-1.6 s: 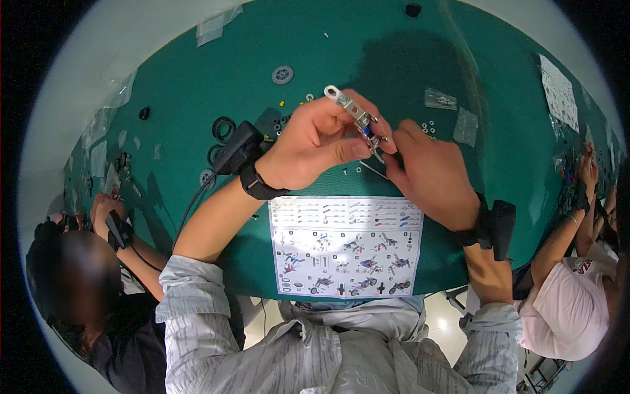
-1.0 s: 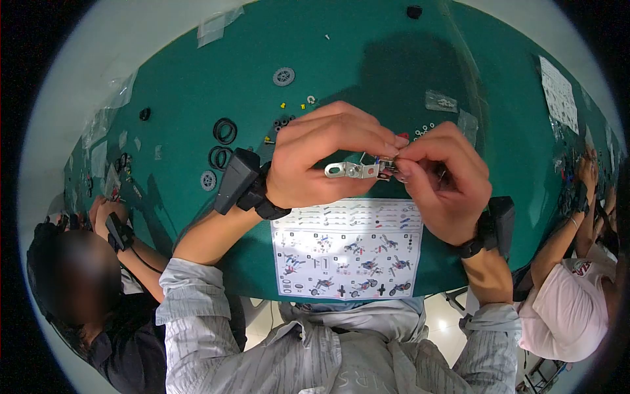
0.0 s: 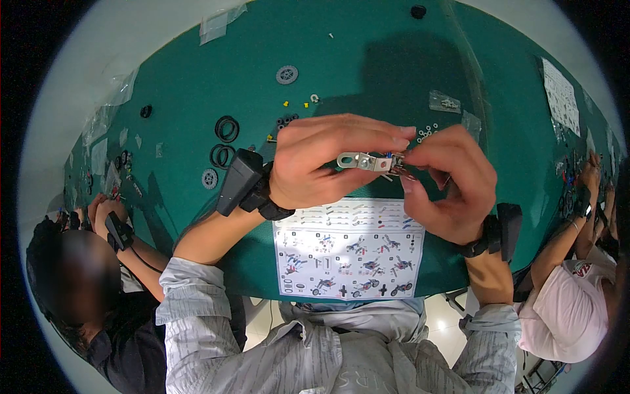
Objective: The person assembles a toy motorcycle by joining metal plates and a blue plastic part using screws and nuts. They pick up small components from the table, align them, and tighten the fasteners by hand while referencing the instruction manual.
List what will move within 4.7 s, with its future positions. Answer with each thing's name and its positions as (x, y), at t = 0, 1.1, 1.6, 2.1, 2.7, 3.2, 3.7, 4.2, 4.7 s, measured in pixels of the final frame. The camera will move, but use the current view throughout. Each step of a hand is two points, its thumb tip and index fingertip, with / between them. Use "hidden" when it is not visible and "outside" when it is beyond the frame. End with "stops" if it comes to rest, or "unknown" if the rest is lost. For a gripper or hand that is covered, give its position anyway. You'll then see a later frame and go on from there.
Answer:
metal plate assembly with blue plastic part: (376, 164) (377, 172) (377, 187) (380, 185) (376, 193) (377, 195) (378, 181) (379, 170) (382, 175)
left hand: (372, 172)/(397, 144) (371, 173)/(396, 151) (369, 190)/(394, 156) (362, 183)/(397, 155) (372, 185)/(391, 162) (379, 190)/(394, 165) (370, 187)/(391, 159) (370, 170)/(395, 146) (378, 182)/(386, 158)

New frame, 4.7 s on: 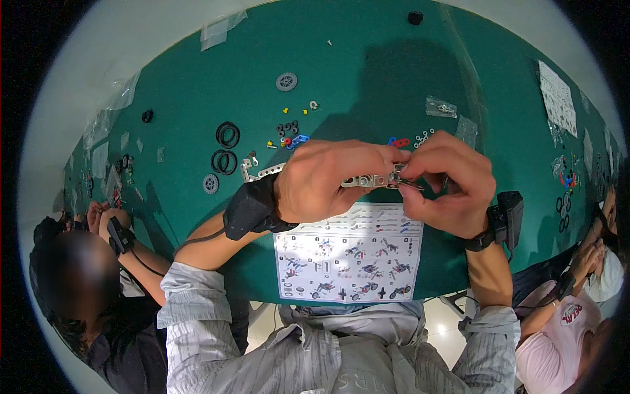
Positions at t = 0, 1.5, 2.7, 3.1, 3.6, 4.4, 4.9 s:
metal plate assembly with blue plastic part: (380, 180) (384, 186) (386, 197) (390, 194) (390, 191) (357, 152) (366, 177)
left hand: (376, 188)/(383, 164) (386, 199)/(395, 169) (371, 214)/(394, 188) (375, 213)/(369, 193) (376, 194)/(406, 162) (360, 162)/(362, 136) (380, 194)/(378, 169)
right hand: (403, 185)/(408, 171) (405, 191)/(412, 177) (407, 205)/(412, 187) (410, 199)/(418, 185) (410, 197)/(415, 189) (436, 137)/(447, 125) (393, 195)/(399, 179)

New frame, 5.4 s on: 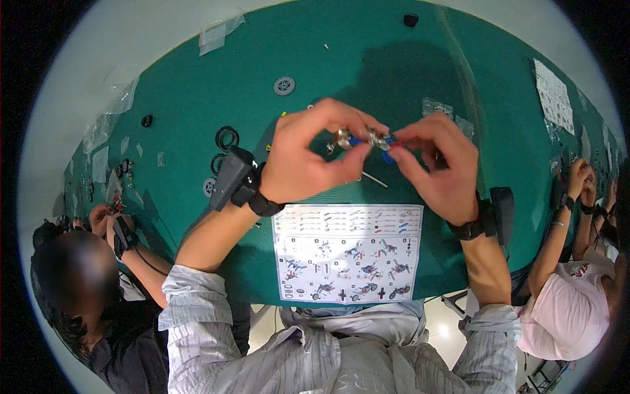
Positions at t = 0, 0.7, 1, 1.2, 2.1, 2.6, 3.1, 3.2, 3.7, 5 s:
metal plate assembly with blue plastic part: (362, 140) (382, 162) (393, 187) (390, 176) (372, 154) (376, 161) (386, 178) (388, 180) (392, 180) (394, 191)
left hand: (359, 146)/(358, 136) (363, 167)/(362, 165) (378, 192)/(366, 188) (368, 174)/(361, 174) (358, 157)/(353, 158) (361, 169)/(350, 170) (369, 188)/(367, 180) (370, 190)/(370, 181) (369, 190)/(371, 182) (376, 206)/(383, 187)
right hand: (396, 157)/(401, 141) (381, 158)/(384, 149) (381, 163)/(381, 149) (380, 158)/(381, 151) (361, 170)/(370, 160) (409, 170)/(420, 159) (395, 187)/(400, 175) (395, 187)/(400, 175) (398, 186)/(401, 175) (397, 197)/(405, 188)

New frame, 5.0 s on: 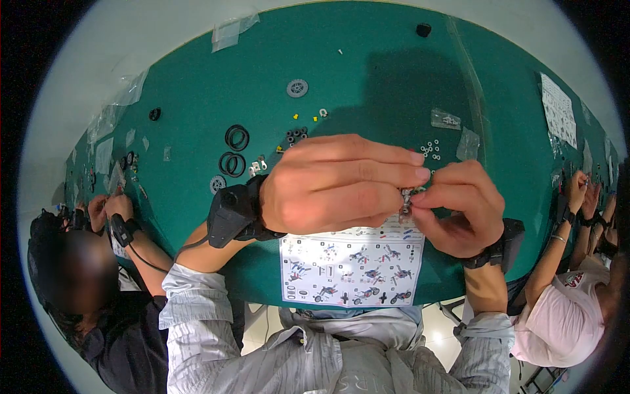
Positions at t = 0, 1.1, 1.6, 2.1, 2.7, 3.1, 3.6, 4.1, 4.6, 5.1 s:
metal plate assembly with blue plastic part: (407, 200) (410, 207) (412, 212) (415, 211) (414, 213) (414, 228) (421, 224) (422, 223) (421, 224) (417, 219)
left hand: (388, 214)/(397, 196) (388, 217)/(403, 202) (388, 217)/(401, 207) (388, 220)/(403, 209) (387, 217)/(400, 210) (389, 226)/(400, 219) (392, 232)/(404, 221) (390, 234)/(405, 219) (385, 232)/(398, 220) (394, 225)/(402, 216)
right hand: (408, 205)/(418, 197) (412, 212)/(418, 206) (416, 220)/(424, 214) (421, 222)/(421, 209) (419, 223)/(423, 217) (425, 238)/(424, 230) (421, 242)/(419, 231) (423, 246)/(420, 231) (424, 245)/(420, 230) (414, 226)/(427, 220)

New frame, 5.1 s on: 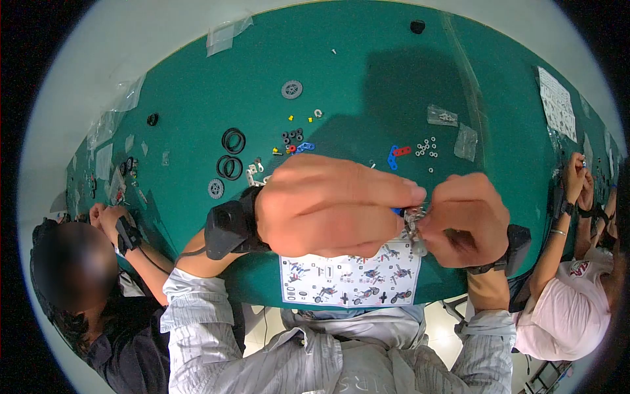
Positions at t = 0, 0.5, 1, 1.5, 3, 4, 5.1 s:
metal plate assembly with blue plastic part: (411, 219) (386, 182) (411, 178) (377, 146) (373, 180) (359, 163) (348, 164)
left hand: (388, 225)/(393, 216) (387, 191)/(394, 168) (386, 189)/(400, 179) (376, 156)/(386, 135) (350, 186)/(352, 182) (348, 177)/(351, 155) (346, 177)/(338, 169)
right hand: (409, 225)/(421, 219) (411, 188)/(420, 175) (411, 189)/(422, 178) (398, 156)/(405, 148) (390, 173)/(395, 170) (368, 167)/(368, 175) (363, 168)/(366, 180)

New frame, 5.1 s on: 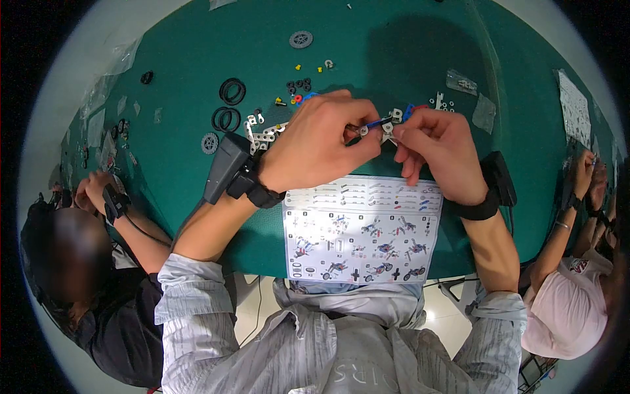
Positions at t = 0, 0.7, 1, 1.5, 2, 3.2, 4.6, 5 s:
metal plate assembly with blue plastic part: (378, 124) (375, 117) (374, 118) (373, 116) (372, 113) (369, 89) (368, 82) (368, 82)
short three-hole metal plate: (390, 137) (389, 130) (389, 132) (388, 129) (389, 125) (399, 113) (390, 113) (382, 119)
left hand: (374, 138)/(365, 128) (375, 131)/(365, 126) (371, 130)/(364, 123) (370, 128)/(361, 123) (371, 125)/(362, 123) (361, 128)/(370, 116) (368, 123)/(377, 110) (366, 108)/(374, 94)
right hand: (396, 130)/(396, 144) (395, 125)/(396, 142) (393, 127)/(394, 144) (396, 126)/(390, 137) (407, 124)/(403, 128) (411, 116)/(414, 126) (397, 125)/(400, 126) (395, 130)/(399, 127)

